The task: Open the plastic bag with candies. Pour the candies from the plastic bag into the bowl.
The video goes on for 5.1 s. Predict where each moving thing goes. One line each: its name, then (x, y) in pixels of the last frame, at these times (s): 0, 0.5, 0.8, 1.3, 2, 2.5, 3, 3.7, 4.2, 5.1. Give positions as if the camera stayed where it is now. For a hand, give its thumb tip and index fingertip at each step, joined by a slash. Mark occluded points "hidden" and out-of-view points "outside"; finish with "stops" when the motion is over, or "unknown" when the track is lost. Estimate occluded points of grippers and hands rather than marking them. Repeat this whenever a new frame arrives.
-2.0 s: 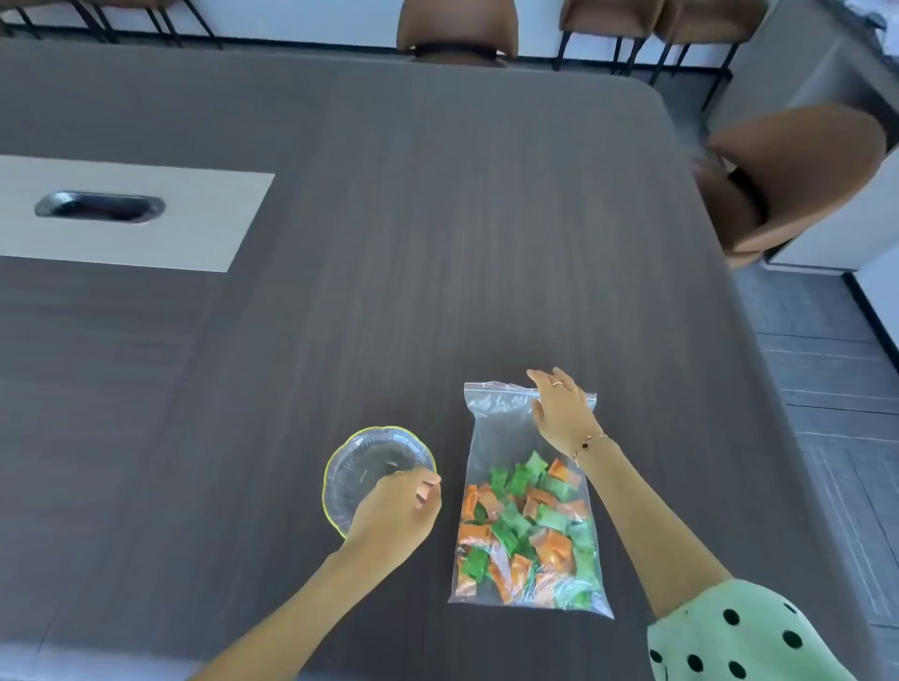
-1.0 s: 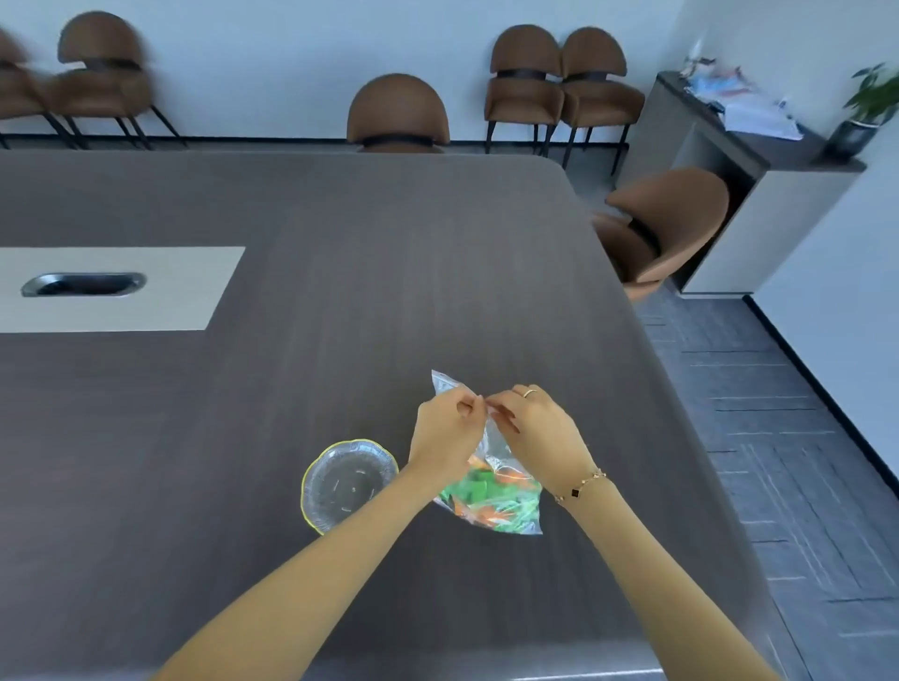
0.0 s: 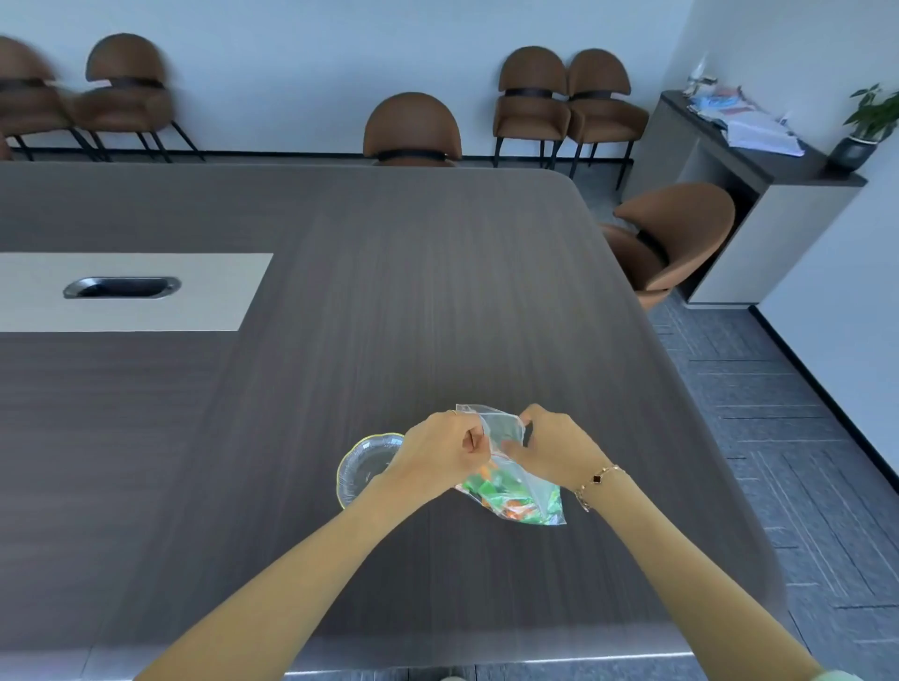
clear plastic zip bag: (507, 470) (509, 463) (504, 466) (505, 470) (417, 462) (383, 498) (386, 521) (387, 506) (383, 505) (383, 482)
green and orange wrapped candies: (508, 494) (510, 503) (507, 500) (505, 506) (438, 518) (395, 555) (395, 567) (402, 551) (399, 548) (380, 486)
left hand: (479, 441)/(477, 454) (442, 452)/(433, 461) (429, 448)/(420, 463) (390, 482)/(402, 469) (421, 555)/(432, 508) (387, 570)/(402, 526) (385, 567)/(398, 540) (396, 545)/(368, 509) (405, 572)/(343, 474) (386, 504)/(377, 471)
right hand: (505, 443)/(523, 433) (558, 381)/(556, 385) (546, 492)/(558, 437) (523, 470)/(517, 480) (442, 429)/(436, 453) (395, 456)/(396, 486) (407, 519)/(398, 533) (403, 525)/(410, 540) (400, 522)/(409, 540) (418, 482)/(421, 480)

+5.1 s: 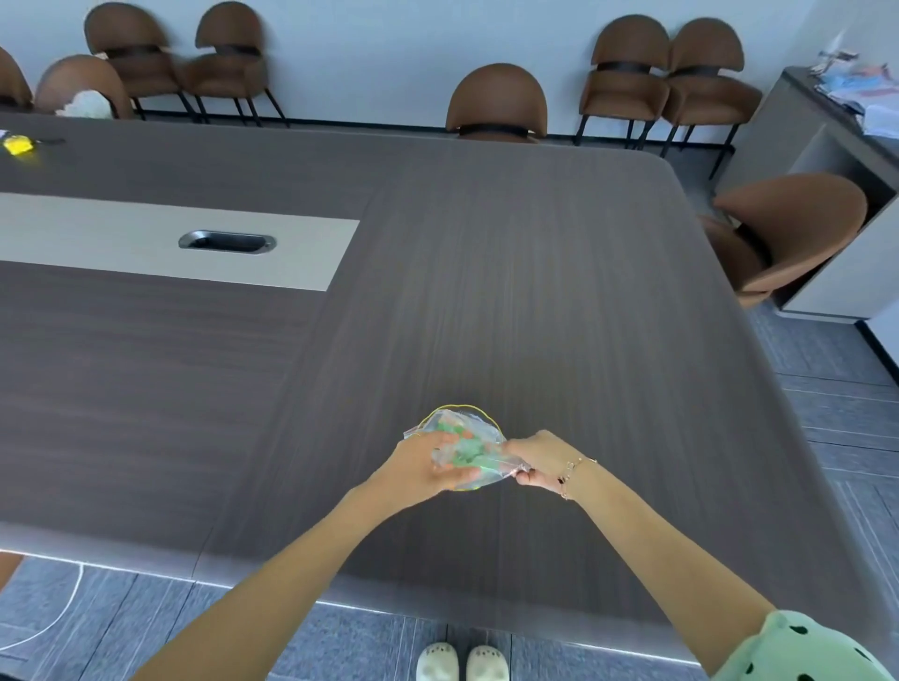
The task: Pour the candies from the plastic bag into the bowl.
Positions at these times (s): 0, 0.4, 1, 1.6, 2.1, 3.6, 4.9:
clear plastic zip bag: (471, 449) (471, 442) (467, 435) (465, 422) (467, 413) (462, 403) (412, 291)
left hand: (476, 469)/(466, 438) (458, 451)/(441, 459) (441, 423)/(421, 425) (455, 407)/(418, 406) (455, 375)/(428, 382) (438, 339)/(401, 349) (365, 266)/(343, 274)
right hand: (503, 454)/(505, 453) (530, 443)/(531, 441) (520, 391)/(522, 414) (505, 399)/(520, 410) (510, 379)/(542, 394) (492, 345)/(525, 364) (432, 261)/(439, 262)

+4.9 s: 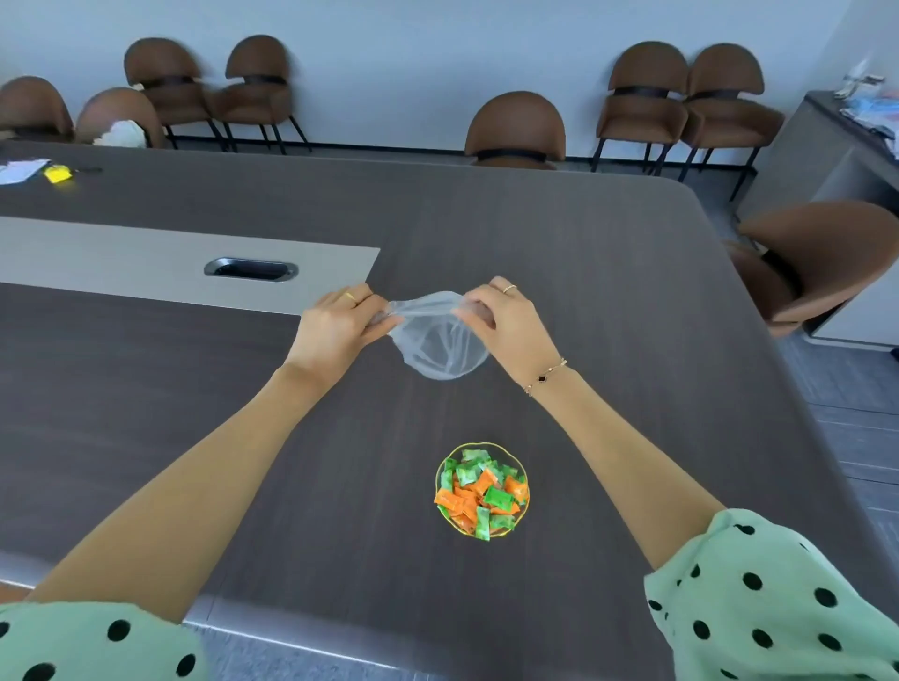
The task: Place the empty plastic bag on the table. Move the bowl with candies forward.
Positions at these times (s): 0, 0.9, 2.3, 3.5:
clear plastic zip bag: (438, 334) (379, 452) (373, 447) hidden
glass bowl with gold rim: (482, 490) (482, 490) (485, 486) (528, 290)
green and orange wrapped candies: (480, 493) (480, 493) (486, 487) (530, 287)
left hand: (392, 312)/(370, 320) (324, 527)/(324, 494) (444, 481)/(449, 466) (496, 289)/(499, 284)
right hand: (461, 308)/(467, 308) (404, 522)/(397, 493) (524, 486)/(521, 482) (558, 291)/(554, 292)

